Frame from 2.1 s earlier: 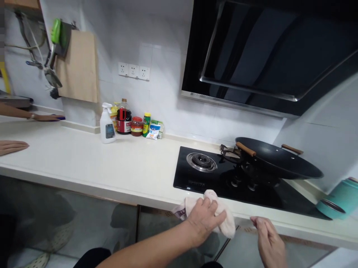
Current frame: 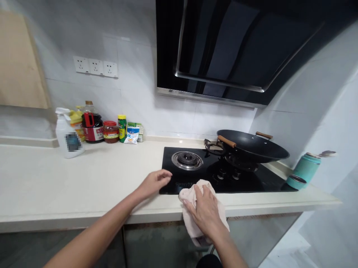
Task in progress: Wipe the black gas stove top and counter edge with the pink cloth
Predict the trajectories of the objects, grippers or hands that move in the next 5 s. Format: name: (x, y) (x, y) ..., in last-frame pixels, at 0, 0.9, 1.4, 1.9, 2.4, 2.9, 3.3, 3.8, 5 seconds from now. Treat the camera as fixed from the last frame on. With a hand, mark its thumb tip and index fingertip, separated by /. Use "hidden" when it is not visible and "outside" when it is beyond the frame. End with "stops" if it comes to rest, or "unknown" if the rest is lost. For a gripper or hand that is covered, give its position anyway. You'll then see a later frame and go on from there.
pink cloth: (202, 211) (208, 178) (208, 164) (196, 174) (175, 192) (167, 163) (166, 164) (173, 186) (176, 186)
left hand: (170, 179)/(173, 178) (162, 172)/(165, 172) (160, 170)/(163, 170) (158, 169)/(161, 169) (155, 163)/(157, 163) (157, 160)/(158, 161) (156, 159)/(157, 160) (163, 166)/(165, 161) (170, 173)/(171, 168)
right hand: (187, 200)/(194, 186) (204, 164)/(205, 163) (202, 155)/(202, 156) unknown

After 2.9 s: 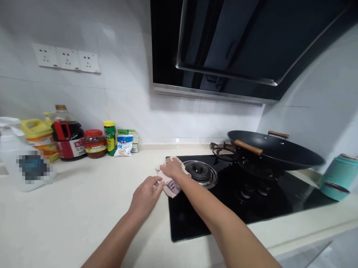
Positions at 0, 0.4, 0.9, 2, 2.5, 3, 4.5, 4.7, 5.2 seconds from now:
pink cloth: (172, 179) (172, 181) (189, 222) (195, 222) (195, 225) (196, 229) (188, 229) (190, 231) (198, 241)
left hand: (161, 182)/(162, 182) (160, 181)/(161, 180) (172, 191)/(172, 181) (183, 202)/(182, 191) (183, 201)/(183, 194) (184, 201)/(183, 197) (173, 195)/(179, 194) (171, 196)/(177, 192) (195, 237)/(186, 206)
right hand: (161, 166)/(166, 162) (156, 171)/(163, 164) (174, 190)/(173, 180) (196, 180)/(200, 162) (197, 178)/(203, 161) (199, 181)/(202, 159) (183, 227)/(179, 204) (190, 234)/(184, 214) (208, 183)/(204, 179)

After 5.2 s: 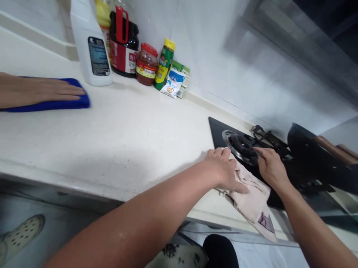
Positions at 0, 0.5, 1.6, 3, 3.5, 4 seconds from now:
pink cloth: (249, 198) (250, 195) (232, 172) hidden (239, 182) (239, 182)
left hand: (254, 195)/(234, 166) (252, 190)/(235, 166) (228, 156)/(225, 146) (251, 151)/(247, 124) (255, 135)/(238, 120) (248, 122)/(234, 122)
right hand: (258, 158)/(250, 152) (259, 161)/(250, 152) (242, 177)/(235, 151) unknown

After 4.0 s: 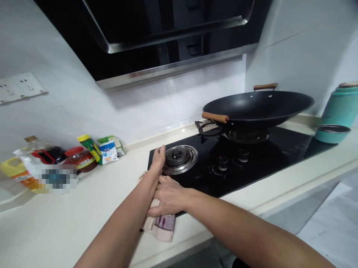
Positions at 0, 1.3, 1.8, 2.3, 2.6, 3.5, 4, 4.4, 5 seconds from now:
pink cloth: (159, 214) (201, 166) (190, 144) (173, 167) (152, 195) (143, 229) (214, 198) (249, 171) (198, 183)
left hand: (163, 145)/(162, 148) (139, 192)/(144, 190) (143, 195)/(147, 200) (135, 187)/(139, 185) (125, 180)/(132, 178) (135, 184)/(139, 184) (136, 187)/(140, 186) (137, 187)/(141, 186) (139, 189)/(142, 188)
right hand: (146, 216)/(143, 196) (194, 167)/(200, 165) (184, 146)/(189, 142) unknown

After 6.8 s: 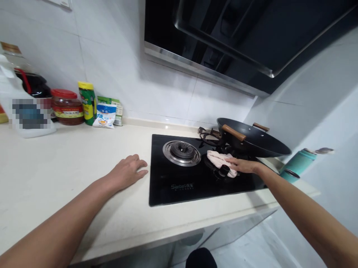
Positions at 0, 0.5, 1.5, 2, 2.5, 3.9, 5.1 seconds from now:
pink cloth: (216, 158) (220, 161) (255, 171) (244, 182) (151, 210) (195, 219) (57, 259)
left hand: (146, 170)/(146, 168) (147, 170)/(147, 168) (147, 169)/(146, 166) (147, 168)/(146, 164) (133, 186)/(135, 181) (210, 246)/(213, 212) (93, 263)/(78, 231)

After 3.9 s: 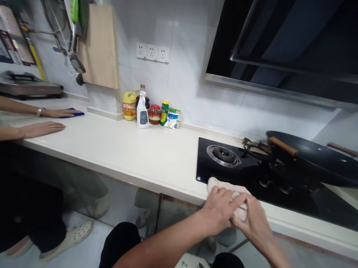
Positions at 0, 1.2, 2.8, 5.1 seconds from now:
pink cloth: (228, 198) (159, 179) (129, 174) (194, 139)
left hand: (238, 218)/(245, 196) (169, 189)/(164, 172) (129, 188)/(131, 167) (202, 137)/(199, 134)
right hand: (232, 212)/(236, 197) (272, 202)/(271, 195) (271, 203)/(270, 196) (262, 200)/(261, 190)

